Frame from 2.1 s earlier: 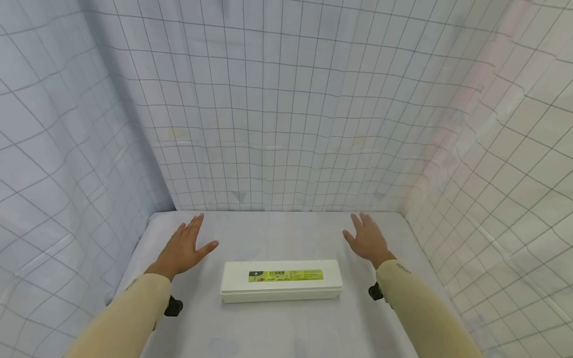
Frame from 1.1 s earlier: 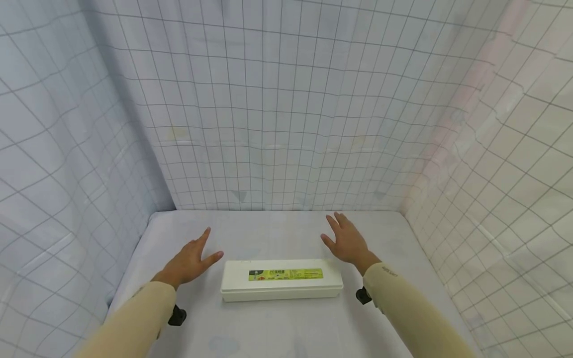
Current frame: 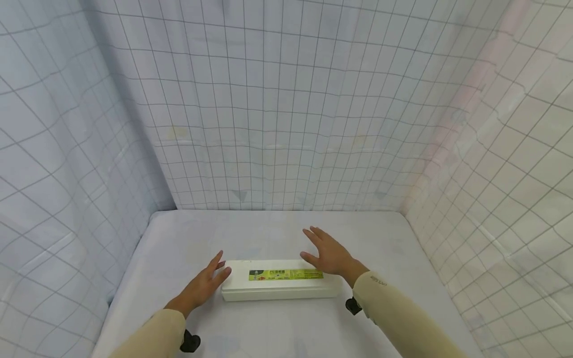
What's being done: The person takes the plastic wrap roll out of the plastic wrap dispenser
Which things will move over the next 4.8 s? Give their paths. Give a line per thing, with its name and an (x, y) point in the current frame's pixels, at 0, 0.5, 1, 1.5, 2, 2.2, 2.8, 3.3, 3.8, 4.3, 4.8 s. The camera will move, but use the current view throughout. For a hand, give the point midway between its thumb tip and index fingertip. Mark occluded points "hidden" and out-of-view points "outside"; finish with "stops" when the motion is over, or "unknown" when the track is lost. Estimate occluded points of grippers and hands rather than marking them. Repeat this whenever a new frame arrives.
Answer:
left hand: (218, 260) (223, 269) (224, 276) (226, 282) (231, 283) stops
right hand: (293, 242) (284, 255) (280, 266) (276, 272) (273, 278) stops

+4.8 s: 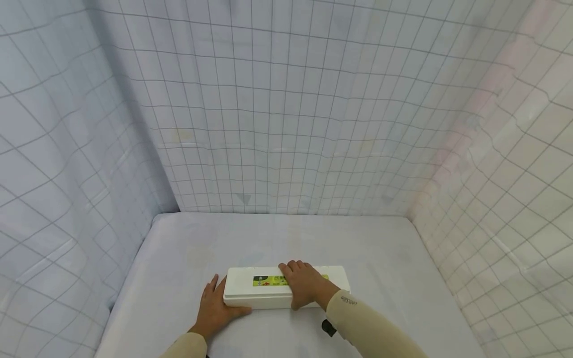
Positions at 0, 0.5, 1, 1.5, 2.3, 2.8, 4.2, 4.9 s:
white dispenser lid with green label: (287, 281) (287, 280) (287, 279) (287, 275) (291, 269) (295, 264) (333, 248) (358, 251)
right hand: (277, 285) (277, 284) (276, 282) (276, 280) (279, 271) (280, 266) (316, 248) (340, 249)

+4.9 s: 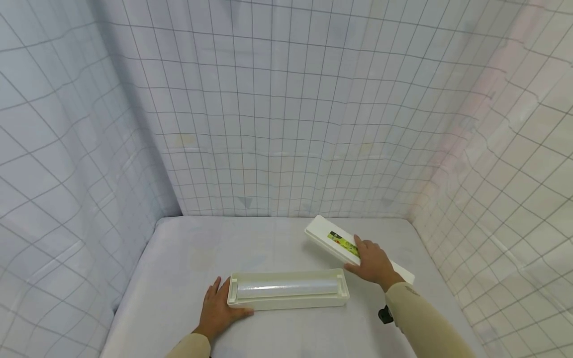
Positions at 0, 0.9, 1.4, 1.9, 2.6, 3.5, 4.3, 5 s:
white dispenser lid with green label: (358, 252) (389, 267) (404, 281) (420, 292) (419, 298) (415, 296) stops
right hand: (341, 250) (372, 264) (388, 276) (404, 287) (402, 295) (399, 292) (349, 252) (307, 275)

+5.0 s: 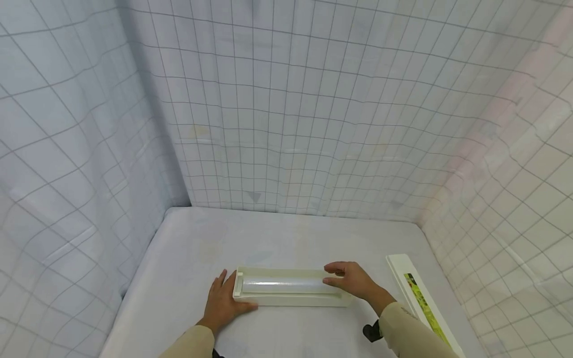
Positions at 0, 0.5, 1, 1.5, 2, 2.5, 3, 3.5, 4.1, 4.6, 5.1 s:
plastic wrap roll: (292, 285) (292, 285) (292, 285) (291, 285) (291, 285) (291, 286) (292, 286) (292, 286) (294, 282) (297, 279) (315, 263)
right hand: (314, 274) (306, 282) (304, 283) (301, 285) (300, 285) (300, 285) (299, 287) (302, 285) (306, 283) (310, 277) (324, 266)

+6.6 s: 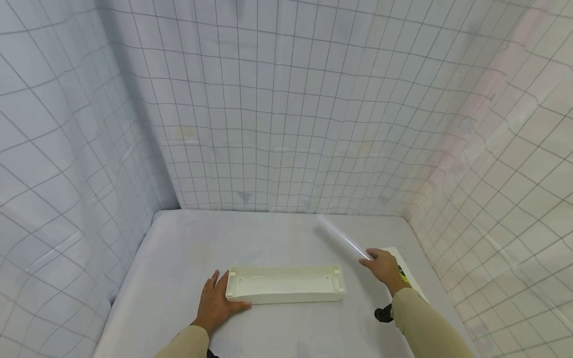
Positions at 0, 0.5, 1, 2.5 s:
plastic wrap roll: (347, 244) (356, 249) (357, 254) (358, 256)
right hand: (355, 256) (360, 261) (361, 267) (360, 266)

